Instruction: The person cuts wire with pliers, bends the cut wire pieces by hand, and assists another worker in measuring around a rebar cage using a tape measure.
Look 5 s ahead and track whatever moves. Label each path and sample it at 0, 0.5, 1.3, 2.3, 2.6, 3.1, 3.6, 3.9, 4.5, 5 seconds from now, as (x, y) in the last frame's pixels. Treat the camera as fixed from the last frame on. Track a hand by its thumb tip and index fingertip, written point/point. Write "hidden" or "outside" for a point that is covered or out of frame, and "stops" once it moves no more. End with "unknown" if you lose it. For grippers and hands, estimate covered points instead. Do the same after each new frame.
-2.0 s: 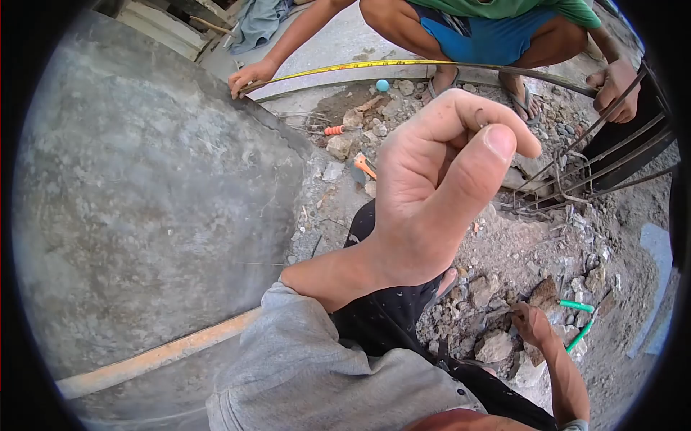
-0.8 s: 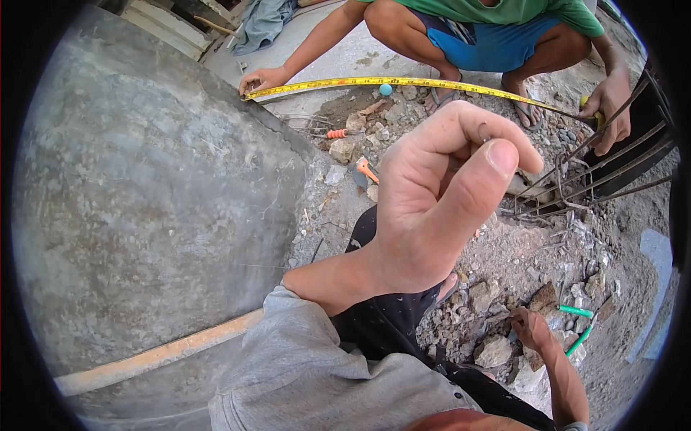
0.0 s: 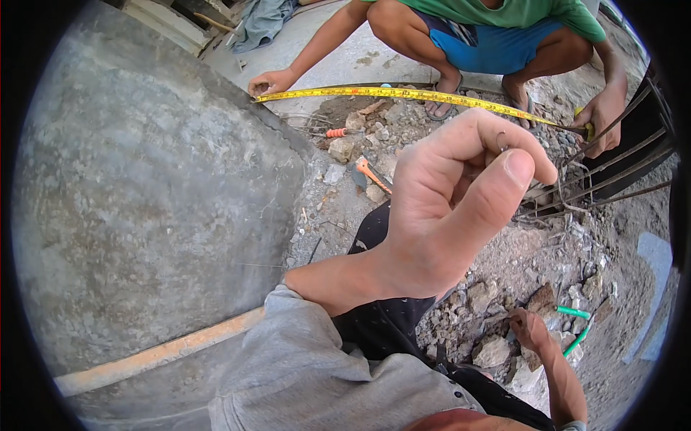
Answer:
bundle of thin bent wire pieces: (501, 143) (511, 159) (517, 195) (505, 185) (509, 187) (524, 193) (518, 193) (520, 191) (554, 238) (572, 270)
steel rebar cage: (597, 170) (597, 170) (597, 170) (597, 170) (597, 170) (633, 188) (621, 185) (614, 185) (560, 186) (614, 194)
left hand: (523, 165)/(541, 172) (531, 182)/(542, 187) (513, 168)/(505, 174) (502, 159)/(482, 173) (507, 159)/(488, 172) (524, 165)/(506, 181) (514, 160)/(504, 175) (515, 156)/(511, 173) (582, 345)/(581, 337) (589, 292)/(576, 292)
right hand: (514, 324)/(513, 316) (514, 323)/(513, 316) (513, 324)/(515, 316) (519, 318)/(519, 309) (603, 235)/(619, 211) (588, 208)/(598, 191) (575, 210)/(588, 198) (574, 210)/(584, 202) stops

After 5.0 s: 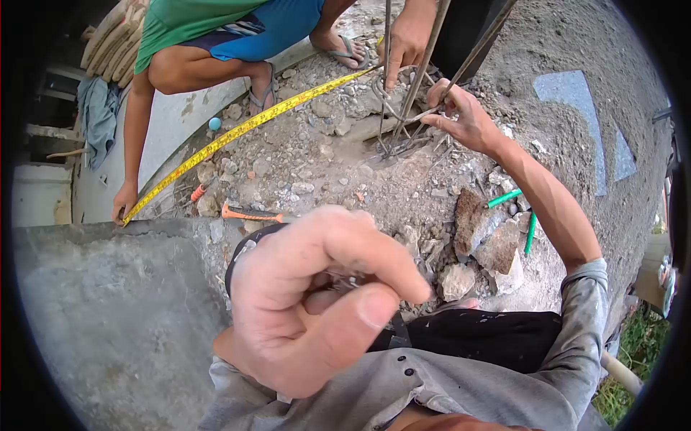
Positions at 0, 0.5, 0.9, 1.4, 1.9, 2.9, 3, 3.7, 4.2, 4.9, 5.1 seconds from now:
bundle of thin bent wire pieces: (345, 280) (273, 261) (270, 249) (265, 249) (262, 249) (264, 241) (264, 240) (277, 239) (296, 235) (272, 228) (268, 233)
left hand: (396, 299)/(390, 291) (252, 250)/(268, 239) (243, 245)/(251, 238) (239, 251)/(246, 243) (237, 247)/(248, 239) unknown

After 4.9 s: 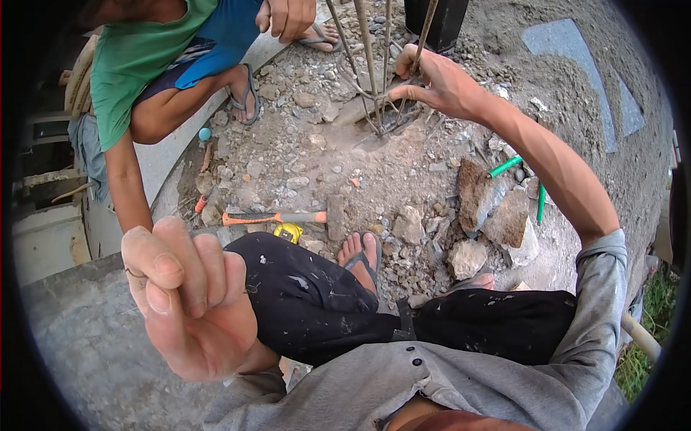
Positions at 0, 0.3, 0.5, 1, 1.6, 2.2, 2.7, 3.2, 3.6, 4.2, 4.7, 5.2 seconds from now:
bundle of thin bent wire pieces: (186, 280) (184, 284) (185, 286) (188, 283) (186, 281) (166, 252) (121, 251) (144, 252) (144, 273) (133, 274) (137, 279) (141, 279)
left hand: (153, 293)/(164, 287) (153, 297)/(164, 288) (153, 300)/(163, 290) (152, 295)/(165, 291) (154, 294)/(162, 287) (111, 257)/(105, 221) (110, 267)/(86, 244) (93, 261)/(73, 244) (87, 289)/(64, 274) (101, 286)/(85, 269) (97, 285)/(86, 279) (97, 287)/(88, 285)
right hand: (393, 99)/(405, 71) (395, 99)/(405, 72) (395, 100)/(407, 72) (394, 100)/(406, 72) (394, 99)/(407, 70) (398, 85)/(415, 45) (486, 198)/(484, 175) (501, 234)/(506, 219) (502, 229)/(504, 214) (492, 241)/(495, 227) stops

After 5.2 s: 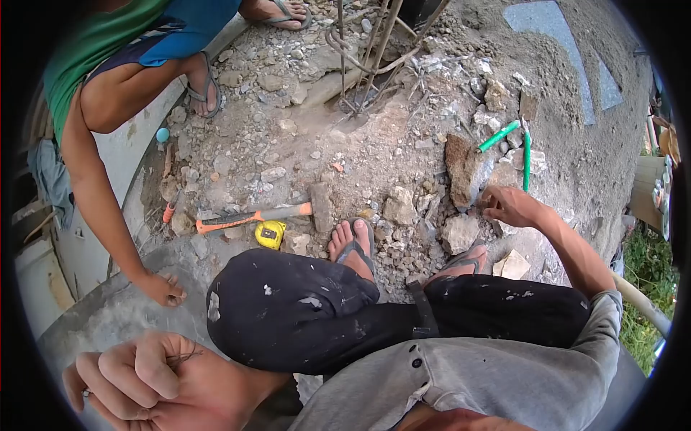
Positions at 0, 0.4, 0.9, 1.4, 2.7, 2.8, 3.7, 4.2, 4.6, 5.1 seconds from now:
bundle of thin bent wire pieces: (146, 372) (142, 372) (138, 367) (140, 361) (67, 233) (69, 234) (60, 247) (117, 341) (188, 232) (254, 130)
left hand: (102, 406)/(91, 409) (97, 401)/(90, 405) (94, 390)/(90, 394) (92, 387)/(90, 393) (84, 281)/(75, 234) (87, 265)/(79, 229) (78, 231)/(79, 245) (80, 300)/(74, 280) (132, 173)/(157, 105) (224, 105)/(235, 88)
right hand: (488, 213)/(488, 199) (479, 205)/(478, 188) (480, 210)/(482, 194) (479, 213)/(483, 198) (481, 230)/(503, 213) (479, 229)/(501, 215) (473, 226)/(492, 212) (488, 223)/(494, 205) (575, 301)/(558, 264) (548, 217)/(539, 215)

